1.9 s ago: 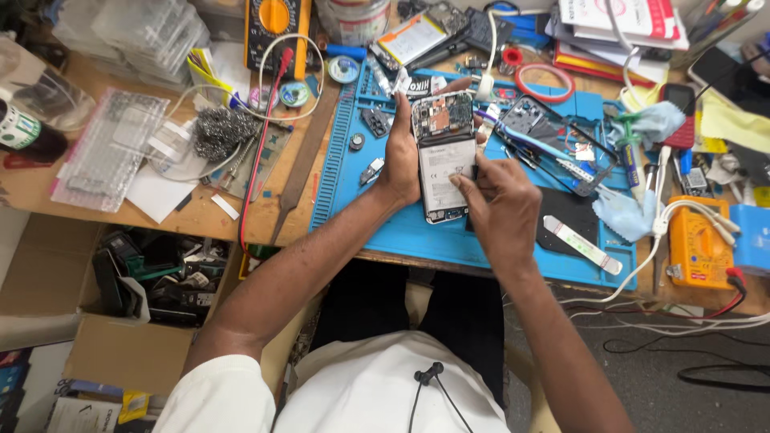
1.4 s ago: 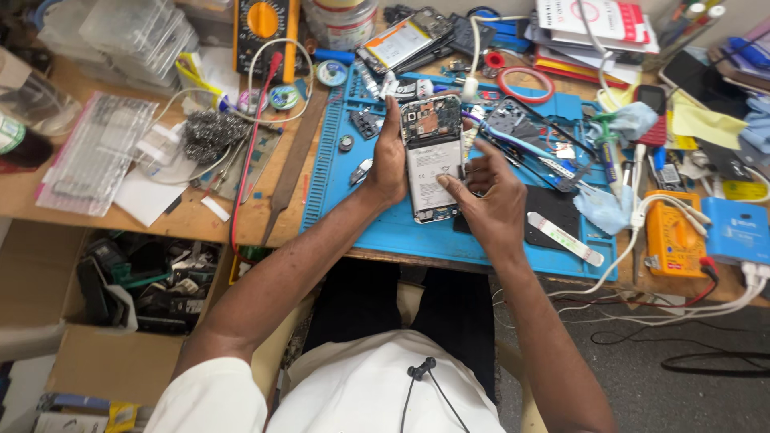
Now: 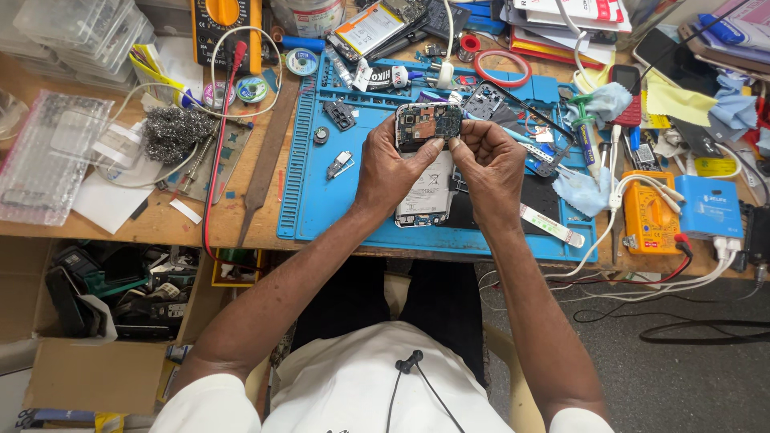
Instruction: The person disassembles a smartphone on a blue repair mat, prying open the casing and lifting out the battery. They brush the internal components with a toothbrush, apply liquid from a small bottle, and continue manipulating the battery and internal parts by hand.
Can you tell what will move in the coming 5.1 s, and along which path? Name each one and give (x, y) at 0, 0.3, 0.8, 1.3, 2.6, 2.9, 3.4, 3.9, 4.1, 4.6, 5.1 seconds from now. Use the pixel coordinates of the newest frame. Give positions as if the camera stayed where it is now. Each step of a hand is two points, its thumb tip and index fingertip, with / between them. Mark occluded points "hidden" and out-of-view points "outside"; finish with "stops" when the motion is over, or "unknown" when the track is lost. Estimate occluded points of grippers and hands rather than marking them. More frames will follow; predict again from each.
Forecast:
left hand: (442, 143)/(436, 125) (441, 143)/(437, 124) (441, 142)/(438, 126) (438, 141)/(435, 127) (436, 127)/(440, 131) (425, 112)/(426, 128) (421, 112)/(429, 125) (423, 123)/(431, 118) (404, 110)/(425, 117) (406, 102)/(419, 124) (418, 102)/(418, 106)
right hand: (452, 141)/(455, 128) (450, 140)/(454, 127) (450, 140)/(452, 128) (451, 137)/(452, 128) (457, 125)/(453, 115) (442, 123)/(446, 117) (442, 123)/(442, 114) (436, 130)/(442, 124) (435, 132)/(441, 123) (436, 129)/(440, 120) (443, 121)/(432, 128)

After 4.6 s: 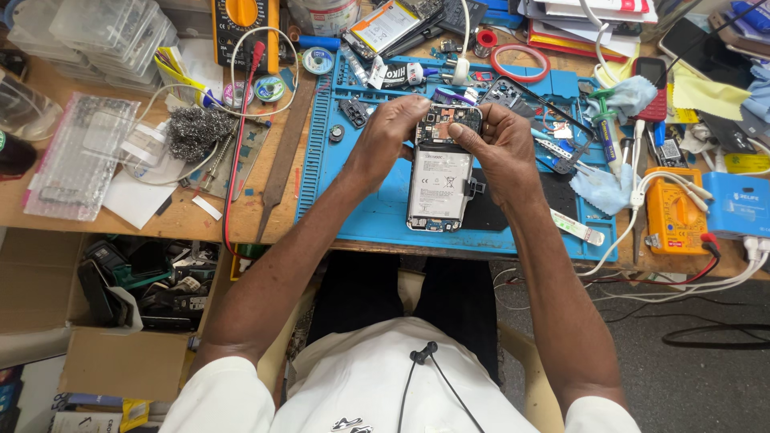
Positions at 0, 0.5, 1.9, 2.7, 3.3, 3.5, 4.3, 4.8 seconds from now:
opened smartphone with white battery: (442, 168) (436, 156) (432, 137) (399, 130) (418, 169) (434, 175) (621, 387) (582, 432)
white charging cable: (674, 297) (674, 297) (674, 297) (674, 297) (689, 325) (684, 321) (655, 430) (724, 412)
left hand: (422, 102)/(435, 123) (434, 101)/(435, 105) (438, 190)/(436, 159) (404, 178)/(403, 138) (422, 221)/(426, 180) (435, 231)/(442, 191) outside/(617, 389) outside/(580, 425)
right hand: (452, 128)/(456, 119) (460, 119)/(449, 126) (449, 192)/(445, 158) (575, 259)/(597, 243) (713, 320)/(724, 318) (699, 305)/(712, 305) (624, 431)/(614, 419) (747, 393)/(763, 389)

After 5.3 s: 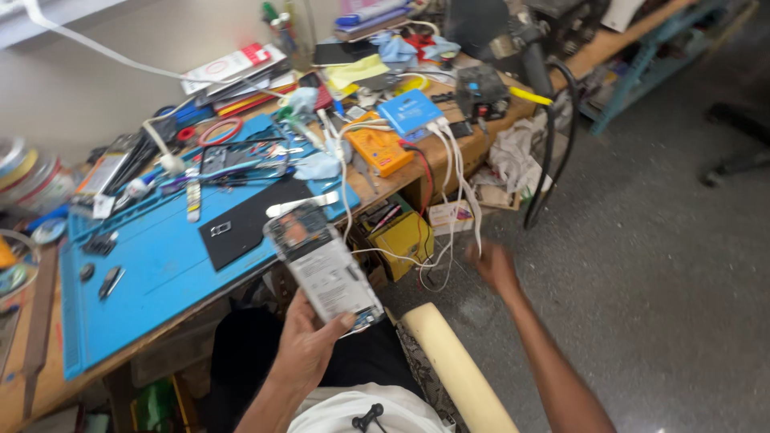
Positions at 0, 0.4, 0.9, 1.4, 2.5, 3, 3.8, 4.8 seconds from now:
opened smartphone with white battery: (325, 268) (506, 319) (373, 171) (363, 200) (203, 300) (187, 321) (196, 309) (202, 312)
white charging cable: (474, 223) (539, 205) (532, 316) (435, 292) (414, 368) (362, 287) (373, 275) (373, 280)
left hand: (351, 319)/(338, 279) (487, 373)/(499, 322) (395, 235)/(384, 189) (386, 269)/(376, 221) (243, 338)/(230, 304) (223, 342)/(208, 318) (252, 331)/(226, 312) (266, 337)/(230, 313)
right hand: (462, 242)/(459, 240) (554, 280)/(531, 273) (635, 396)/(625, 374) (444, 348)/(449, 282) (445, 254)/(443, 239) (275, 347)/(269, 330) (291, 337)/(287, 321) (290, 344)/(284, 332)

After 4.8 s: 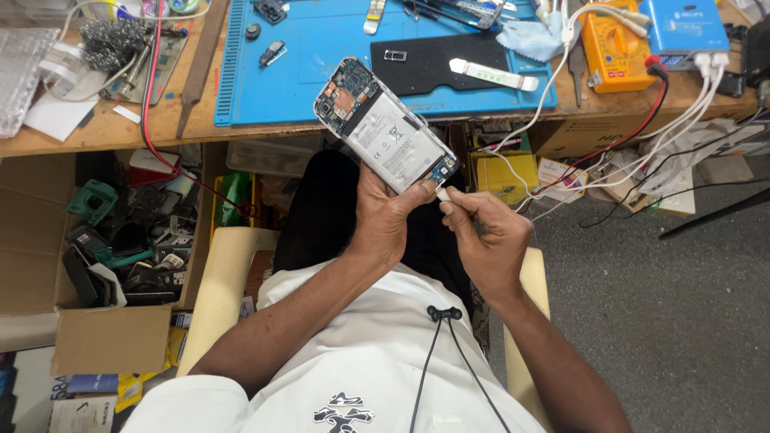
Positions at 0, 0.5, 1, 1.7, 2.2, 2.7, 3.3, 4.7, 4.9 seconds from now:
opened smartphone with white battery: (385, 129) (387, 127) (389, 126) (398, 146) (393, 124) (397, 124) (402, 126) (282, 18) (280, 16)
white charging cable: (565, 192) (565, 189) (568, 185) (574, 195) (558, 201) (567, 206) (561, 202) (455, 41) (439, 34)
left hand: (430, 185)/(403, 144) (432, 185)/(404, 145) (431, 179)/(404, 147) (403, 173)/(405, 154) (381, 169)/(354, 133) (409, 150)/(398, 136) (412, 152)/(399, 139) (248, 45)/outside (244, 45)/outside
right hand: (447, 204)/(450, 190) (449, 201)/(452, 188) (447, 204)/(450, 190) (452, 197)/(458, 163) (424, 151)/(414, 120) (422, 149)/(413, 118) (420, 146)/(419, 123) (346, 16)/(349, 5) (340, 19)/(345, 9)

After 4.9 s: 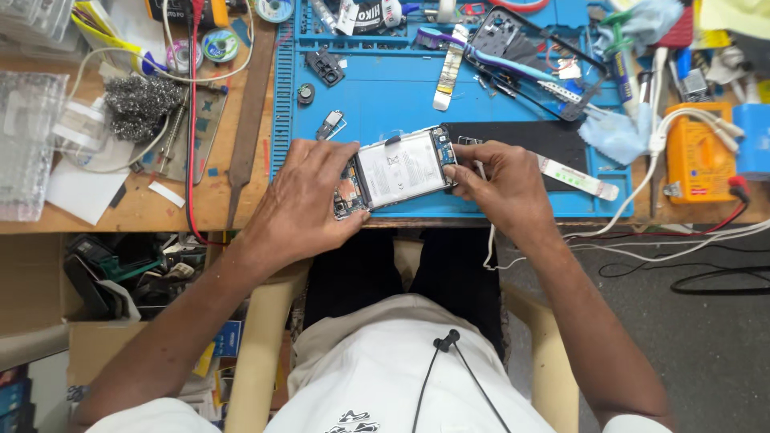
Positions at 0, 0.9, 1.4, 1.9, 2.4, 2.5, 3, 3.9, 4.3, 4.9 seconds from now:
opened smartphone with white battery: (392, 172) (381, 173) (385, 170) (383, 168) (377, 167) (378, 166) (379, 167) (380, 159) (346, 133) (340, 136)
white charging cable: (571, 249) (580, 235) (591, 236) (593, 233) (588, 232) (590, 231) (597, 235) (620, 207) stops
left hand: (362, 215)/(352, 145) (433, 138)/(428, 139) (410, 142)/(431, 142) (386, 156)/(421, 144) (383, 155)/(416, 141) (383, 156)/(417, 141) (382, 153)/(414, 143) (396, 199)/(406, 129) (359, 167)/(378, 104) (350, 133)/(364, 100)
right hand: (449, 172)/(451, 152) (496, 147)/(499, 130) (505, 154)/(504, 132) (442, 157)/(442, 141) (441, 158)/(438, 144) (442, 159)/(438, 140) (444, 161)/(441, 144) (489, 183)/(472, 160) (449, 261)/(446, 252) (467, 258)/(480, 232)

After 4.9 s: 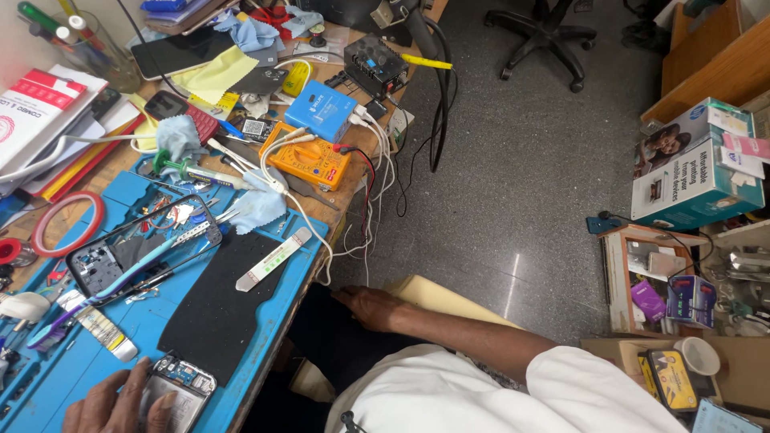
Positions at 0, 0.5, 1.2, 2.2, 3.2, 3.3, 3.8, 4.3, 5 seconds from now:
opened smartphone with white battery: (162, 411) (144, 420) outside hidden outside outside (125, 422) (130, 419) (133, 422)
perforated metal tweezers: (186, 236) (186, 236) (186, 236) (214, 207) (127, 305) (134, 304) (151, 294) (136, 294) (140, 293)
left hand: (168, 397)/(141, 368) (193, 424)/(130, 380) (172, 426)/(110, 394) outside/(102, 400) (159, 425)/(99, 389) (149, 427)/(92, 392) (179, 410)/(117, 373) (183, 407)/(125, 368) (192, 409)/(129, 366)
right hand: (352, 319)/(334, 296) (279, 324)/(266, 317) (124, 337)/(122, 329) (253, 200)/(240, 186) (133, 315)/(131, 314) (135, 312)/(137, 312) (152, 302)/(156, 286) (138, 308)/(144, 287) (143, 302)/(148, 276)

